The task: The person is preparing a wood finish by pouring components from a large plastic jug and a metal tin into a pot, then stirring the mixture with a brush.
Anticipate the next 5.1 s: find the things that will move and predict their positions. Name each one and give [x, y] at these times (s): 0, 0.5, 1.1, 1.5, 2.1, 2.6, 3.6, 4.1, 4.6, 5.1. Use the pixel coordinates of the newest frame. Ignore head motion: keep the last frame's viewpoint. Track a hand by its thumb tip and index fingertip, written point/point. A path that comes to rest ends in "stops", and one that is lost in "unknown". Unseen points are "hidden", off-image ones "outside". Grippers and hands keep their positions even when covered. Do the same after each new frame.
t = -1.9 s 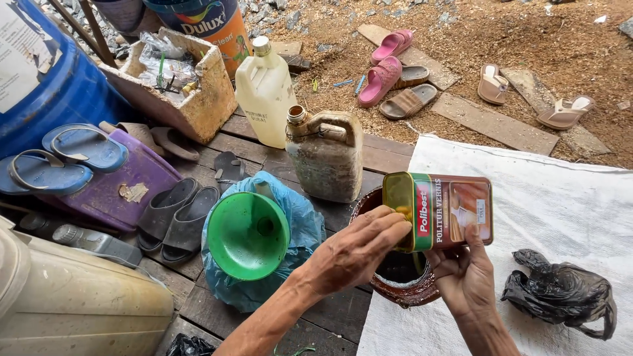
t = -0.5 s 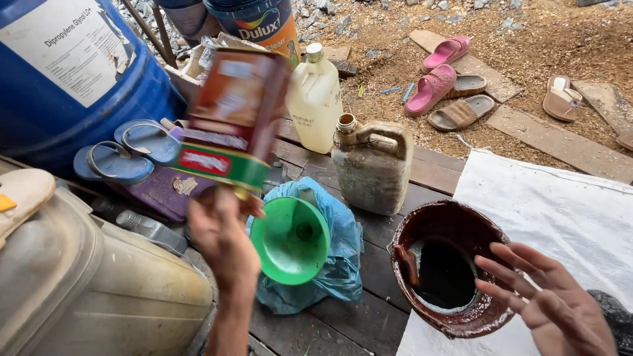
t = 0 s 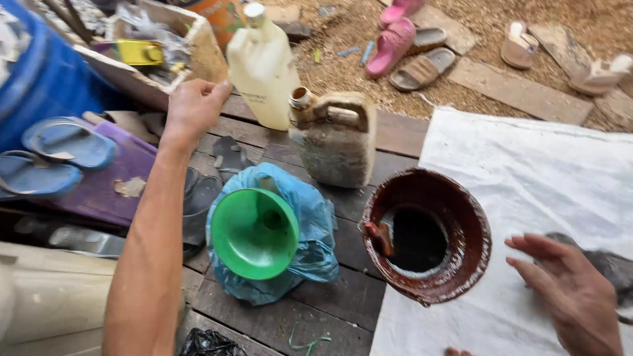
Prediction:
red-handled paintbrush: [380, 237] [371, 230] [414, 231] [397, 245] [422, 228] [396, 244] [396, 242] [423, 226] [434, 231] [439, 224]
left hand: [225, 82]/[214, 107] [364, 241]/[348, 242] [372, 263]/[358, 279] [374, 261]/[365, 276] [374, 261]/[365, 275] stops
right hand: [520, 262]/[524, 240] [381, 245]/[379, 229] [418, 241]/[410, 238] [403, 253]/[394, 254] [427, 234]/[415, 233] [403, 249]/[389, 253] [400, 249]/[387, 251] [432, 231]/[420, 232] [443, 246]/[428, 235] [447, 240]/[434, 226]

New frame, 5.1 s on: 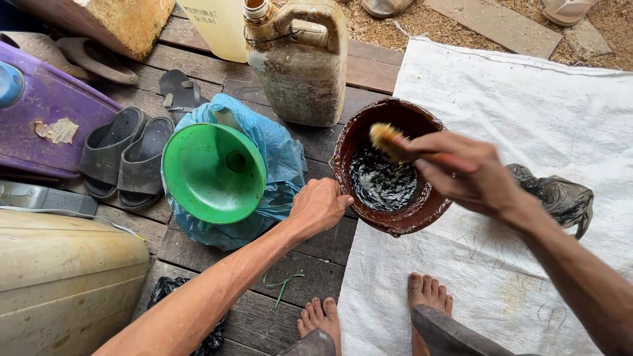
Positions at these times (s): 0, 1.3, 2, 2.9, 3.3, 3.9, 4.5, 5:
red-handled paintbrush: [415, 151] [360, 196] [365, 197] [359, 183] [358, 189] [359, 192] [361, 196] [364, 199]
stained brownish plastic jug: [299, 64] [299, 64] [299, 64] [429, 0] [462, 41] [573, 181] [557, 192] [556, 191]
left hand: [351, 197]/[334, 209] [369, 214]/[371, 196] [365, 204]/[362, 202] [363, 187]/[354, 167] [357, 182]/[350, 168] [358, 189]/[346, 192] [357, 187]/[345, 187] [353, 185]/[342, 188]
right hand: [422, 169]/[410, 155] [362, 217]/[352, 197] [328, 42]/outside [320, 289]/[310, 284] unknown

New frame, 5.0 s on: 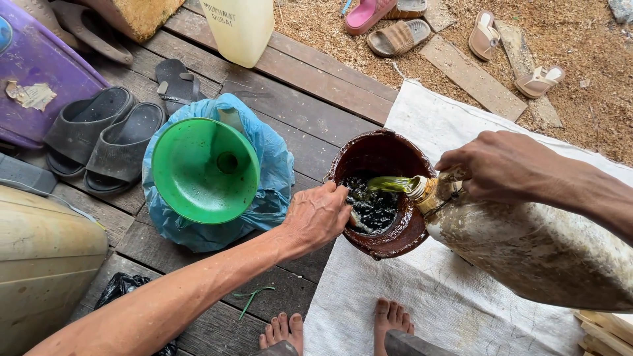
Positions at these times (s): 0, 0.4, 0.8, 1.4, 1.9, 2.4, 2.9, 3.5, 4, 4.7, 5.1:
stained brownish plastic jug: [529, 235] [529, 237] [531, 238] [534, 238] [516, 223] [558, 128] [397, 51] [324, 84] [333, 92] stops
crumpled black plastic bag: [511, 244] [511, 244] [511, 244] [511, 244] [511, 244] [511, 244] [511, 244] [511, 244] [511, 244] [478, 249] [519, 164]
left hand: [349, 204]/[337, 205] [349, 204]/[338, 205] [350, 204]/[339, 204] [349, 205]/[338, 204] [352, 199]/[339, 198] [334, 138]/[326, 128] [212, 76]/[205, 71] [259, 106]/[253, 99] [301, 117]/[298, 103] [366, 167]/[366, 151] [495, 171]/[535, 117]
right hand: [473, 177]/[439, 170] [464, 179]/[440, 172] [466, 175]/[438, 170] [481, 177]/[444, 169] [514, 190]/[499, 154] outside [413, 16]/outside [333, 61]/[340, 26] [485, 159]/[492, 135] [466, 252]/[480, 235] [469, 163]/[466, 137]

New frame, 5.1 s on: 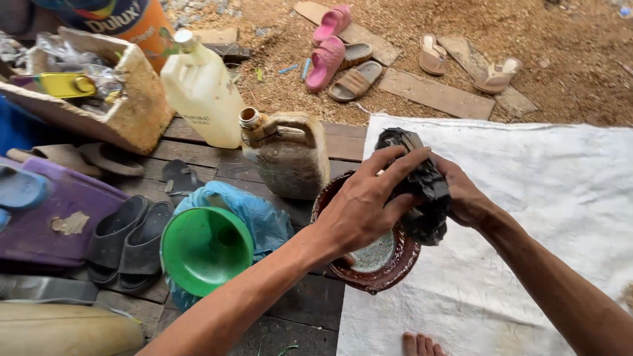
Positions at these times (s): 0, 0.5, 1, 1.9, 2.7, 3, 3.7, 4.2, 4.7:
crumpled black plastic bag: [415, 186] [205, 121] [260, 133] [253, 138] [253, 144] [259, 133] [261, 135] [248, 142] [266, 138]
left hand: [411, 193]/[422, 143] [173, 91]/[160, 64] [272, 103]/[254, 102] [263, 111]/[250, 108] [268, 100]/[250, 104] [266, 100]/[244, 114] [264, 99]/[247, 112] [265, 106]/[247, 113] [251, 106]/[254, 122]
right hand: [419, 182]/[412, 160] [211, 119]/[204, 74] [298, 127]/[289, 111] [292, 127]/[289, 115] [293, 127]/[292, 114] [300, 128]/[291, 114] [293, 126]/[289, 113] [292, 127]/[287, 113] [292, 126]/[293, 113]

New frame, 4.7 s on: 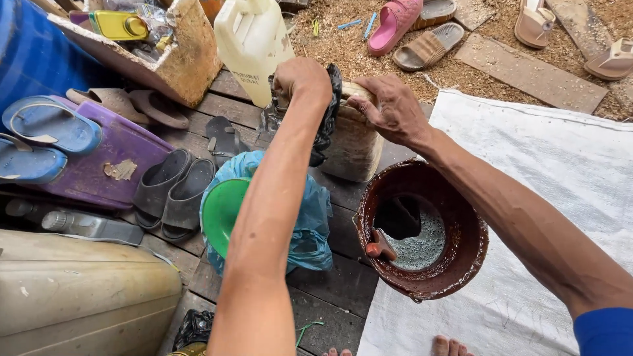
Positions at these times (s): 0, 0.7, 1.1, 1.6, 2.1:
crumpled black plastic bag: [318, 111] [310, 112] [321, 100] [311, 103] [321, 98]
left hand: [305, 70]/[306, 90] [325, 78]/[301, 77] [305, 63]/[306, 78] [298, 88]/[315, 56] [297, 73]/[297, 85]

